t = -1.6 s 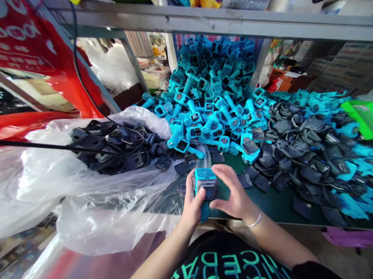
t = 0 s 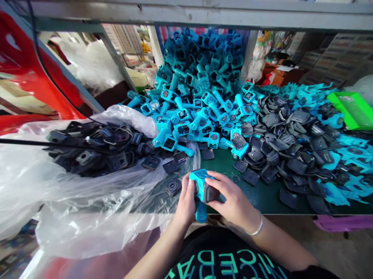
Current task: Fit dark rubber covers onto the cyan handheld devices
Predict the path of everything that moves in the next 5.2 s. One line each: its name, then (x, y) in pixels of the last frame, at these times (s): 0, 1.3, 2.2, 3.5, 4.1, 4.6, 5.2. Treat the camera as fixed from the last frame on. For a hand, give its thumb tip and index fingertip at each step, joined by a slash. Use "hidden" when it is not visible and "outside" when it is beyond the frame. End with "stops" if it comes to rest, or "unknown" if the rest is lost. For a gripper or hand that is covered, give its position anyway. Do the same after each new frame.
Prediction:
cyan handheld device: (170, 144) (170, 144) (160, 147) (188, 188) (194, 188) (190, 189) (172, 196)
dark rubber cover: (238, 141) hidden (210, 165) (196, 189) (206, 193) (188, 202) (160, 205)
left hand: (191, 178)/(196, 174) (140, 233)/(148, 224) (165, 153)/(153, 136) (186, 176)/(193, 175) (194, 182)/(192, 176) (184, 206)/(190, 179) (155, 189)/(169, 187)
right hand: (209, 199)/(204, 182) (231, 145)/(236, 140) (217, 161)/(210, 159) (197, 198)/(193, 175) (202, 201)/(200, 184) (190, 219)/(196, 173) (175, 200)/(180, 195)

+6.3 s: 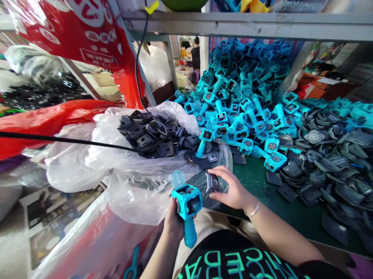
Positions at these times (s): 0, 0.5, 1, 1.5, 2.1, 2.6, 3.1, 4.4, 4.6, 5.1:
cyan handheld device: (188, 202) (220, 190) (236, 186) (248, 199) (248, 196) (249, 202) (240, 190) hidden hidden hidden
cyan handheld device: hidden hidden hidden hidden hidden hidden hidden (259, 157) (234, 191) (208, 204)
dark rubber cover: (212, 183) (233, 194) (238, 197) (248, 213) (252, 207) (252, 217) (228, 187) hidden hidden hidden
left hand: (177, 194)/(184, 195) (216, 178)/(217, 177) (230, 195)/(227, 174) (242, 220)/(238, 173) (254, 214)/(241, 172) (240, 182)/(248, 176) (238, 190)/(227, 175) (196, 220)/(198, 216) (246, 221)/(232, 165) (197, 194)/(214, 188)
right hand: (208, 195)/(206, 172) (229, 202)/(227, 182) (253, 207)/(245, 169) (265, 229)/(264, 163) (242, 217)/(259, 188) (243, 221)/(260, 203) (247, 202)/(247, 180) (256, 167)/(257, 153) (235, 210)/(235, 184) (208, 163)/(205, 162)

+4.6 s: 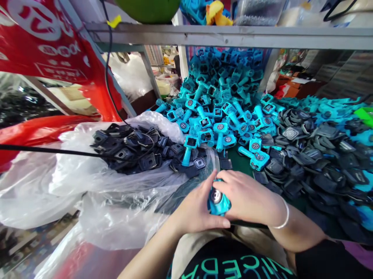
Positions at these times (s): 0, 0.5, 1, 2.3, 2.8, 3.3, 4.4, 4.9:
cyan handheld device: (218, 199) (193, 216) (190, 199) (208, 209) (192, 210) (216, 192) (225, 195) (221, 199)
dark rubber cover: (199, 163) (199, 163) (219, 180) (223, 210) hidden hidden hidden hidden
dark rubber cover: (226, 164) (226, 164) (226, 164) (226, 164) (227, 171) (225, 200) (227, 211) (216, 204)
left hand: (228, 231)/(215, 172) (180, 208)/(200, 197) (177, 187)/(194, 187) unknown
right hand: (221, 219)/(219, 191) (193, 171)/(191, 171) (211, 185)/(213, 171) (212, 239)/(209, 184) (231, 176)/(226, 164) (223, 207)/(222, 188) (229, 230)/(227, 176) (228, 200)/(230, 195)

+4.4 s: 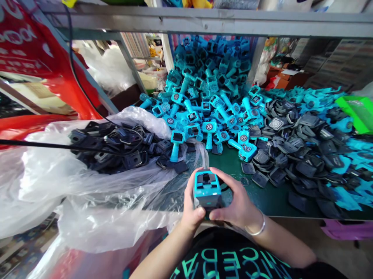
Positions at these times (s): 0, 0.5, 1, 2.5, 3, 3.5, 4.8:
cyan handheld device: (206, 188) (204, 192) (198, 203) hidden hidden hidden hidden
cyan handheld device: (177, 139) (177, 139) (177, 139) (175, 142) (166, 198) (148, 209) (197, 183)
dark rubber cover: (208, 202) (199, 197) (190, 207) hidden hidden hidden hidden
dark rubber cover: (180, 167) (180, 167) (180, 167) (180, 167) (180, 167) (180, 167) (215, 188)
left hand: (201, 211)/(200, 171) (190, 188)/(201, 188) (184, 195)/(204, 206) (162, 246)/(166, 241) (165, 209)/(165, 179) (119, 219)/(146, 187) (186, 175)/(193, 174)
right hand: (209, 221)/(210, 168) (210, 192)/(214, 187) (205, 211)/(198, 189) (183, 148)/(178, 137) (172, 210)/(157, 199) (177, 173)/(172, 168) (207, 202)/(209, 173)

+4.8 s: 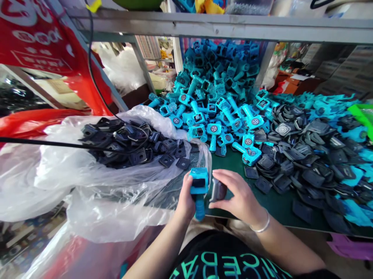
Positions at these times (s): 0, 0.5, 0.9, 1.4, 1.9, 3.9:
cyan handheld device: (199, 184) (206, 184) (218, 183) (196, 197) (217, 195) hidden
dark rubber cover: (263, 185) (263, 185) (263, 185) (261, 186) (229, 196) hidden
left hand: (189, 175)/(196, 174) (213, 186)/(203, 175) (208, 196)/(207, 175) (181, 188)/(190, 188) (206, 181)/(210, 184) (183, 215)/(186, 193)
right hand: (208, 204)/(212, 174) (208, 200)/(209, 175) (219, 204)/(216, 169) (261, 189)/(255, 183) (218, 207)/(228, 183) (228, 150)/(229, 144)

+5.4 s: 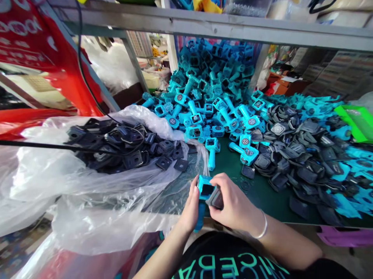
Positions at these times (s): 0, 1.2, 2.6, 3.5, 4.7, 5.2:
cyan handheld device: (205, 190) (197, 189) (166, 199) (209, 191) (221, 194) (208, 206)
dark rubber cover: (215, 197) (182, 190) hidden hidden hidden hidden
dark rubber cover: (181, 165) hidden (183, 172) (220, 194) (224, 208) (208, 210)
left hand: (195, 186)/(200, 176) (177, 183)/(196, 183) (154, 193)/(163, 192) (201, 177)/(204, 177) (220, 216)/(208, 176) (201, 207)/(206, 183)
right hand: (215, 202)/(208, 183) (212, 202)/(208, 190) (184, 177)/(178, 161) (226, 193)/(218, 184) (237, 223)/(223, 181) (212, 226)/(205, 178)

